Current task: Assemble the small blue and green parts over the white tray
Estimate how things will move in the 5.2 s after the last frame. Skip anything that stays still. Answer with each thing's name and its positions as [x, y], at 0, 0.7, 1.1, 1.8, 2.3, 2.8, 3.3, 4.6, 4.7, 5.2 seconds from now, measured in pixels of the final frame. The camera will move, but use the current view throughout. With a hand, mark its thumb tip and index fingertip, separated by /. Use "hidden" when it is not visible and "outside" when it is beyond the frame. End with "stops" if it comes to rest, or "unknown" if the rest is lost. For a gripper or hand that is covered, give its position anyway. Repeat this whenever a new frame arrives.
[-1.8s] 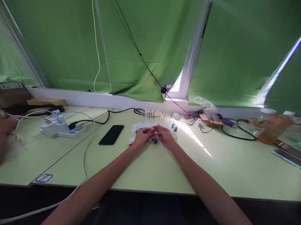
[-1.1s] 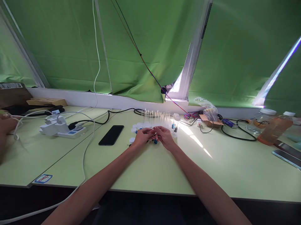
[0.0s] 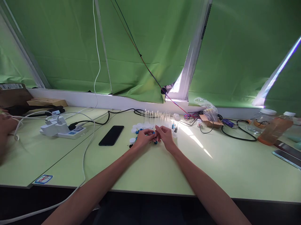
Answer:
right hand: [157, 126]/[157, 133] [158, 124]/[155, 132] [160, 124]/[154, 130] [157, 127]/[153, 129] [155, 127]/[154, 131] [157, 125]/[156, 131] [159, 125]/[156, 130] [158, 125]/[152, 130] stops

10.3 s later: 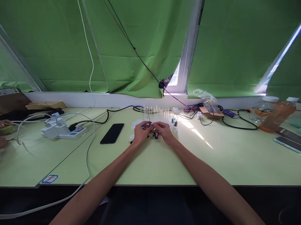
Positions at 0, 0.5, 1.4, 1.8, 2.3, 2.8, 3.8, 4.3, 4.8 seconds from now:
right hand: [154, 123]/[151, 126] [154, 123]/[152, 127] [157, 121]/[152, 125] [156, 122]/[151, 124] [154, 123]/[151, 123] [153, 125]/[151, 124] [153, 124]/[153, 124] [154, 123]/[157, 128] [154, 124]/[158, 130]

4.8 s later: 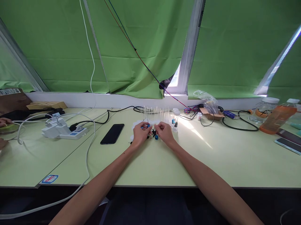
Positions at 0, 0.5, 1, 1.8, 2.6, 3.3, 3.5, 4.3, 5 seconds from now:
thin metal pin with blue bead: [148, 125] [149, 125] [149, 125] [148, 125] [149, 125] [150, 125] [152, 126] [155, 126] hidden
left hand: [153, 126]/[150, 125] [153, 127]/[151, 125] [153, 127]/[150, 125] [152, 126]/[149, 125] [153, 126]/[151, 125] [153, 126]/[151, 125] [155, 127]/[152, 125] [158, 130]/[157, 125] [153, 135]/[158, 135]
right hand: [154, 125]/[158, 130] [155, 125]/[158, 131] [155, 125]/[158, 130] [155, 124]/[158, 130] [158, 131]/[159, 133] [159, 127]/[159, 130] [157, 124]/[156, 126] [156, 125]/[157, 129] [159, 123]/[161, 128]

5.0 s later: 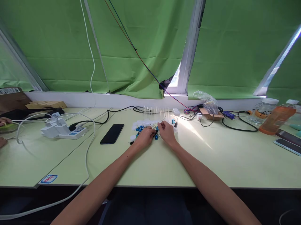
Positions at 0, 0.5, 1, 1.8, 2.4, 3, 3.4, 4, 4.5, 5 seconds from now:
left hand: [153, 135]/[157, 135] [153, 134]/[155, 136] [153, 133]/[154, 136] [153, 133]/[153, 137] [154, 130]/[153, 134] [154, 130]/[153, 135] [154, 129]/[152, 134] [156, 128]/[152, 131] [156, 126]/[152, 129] [157, 129]/[152, 128]

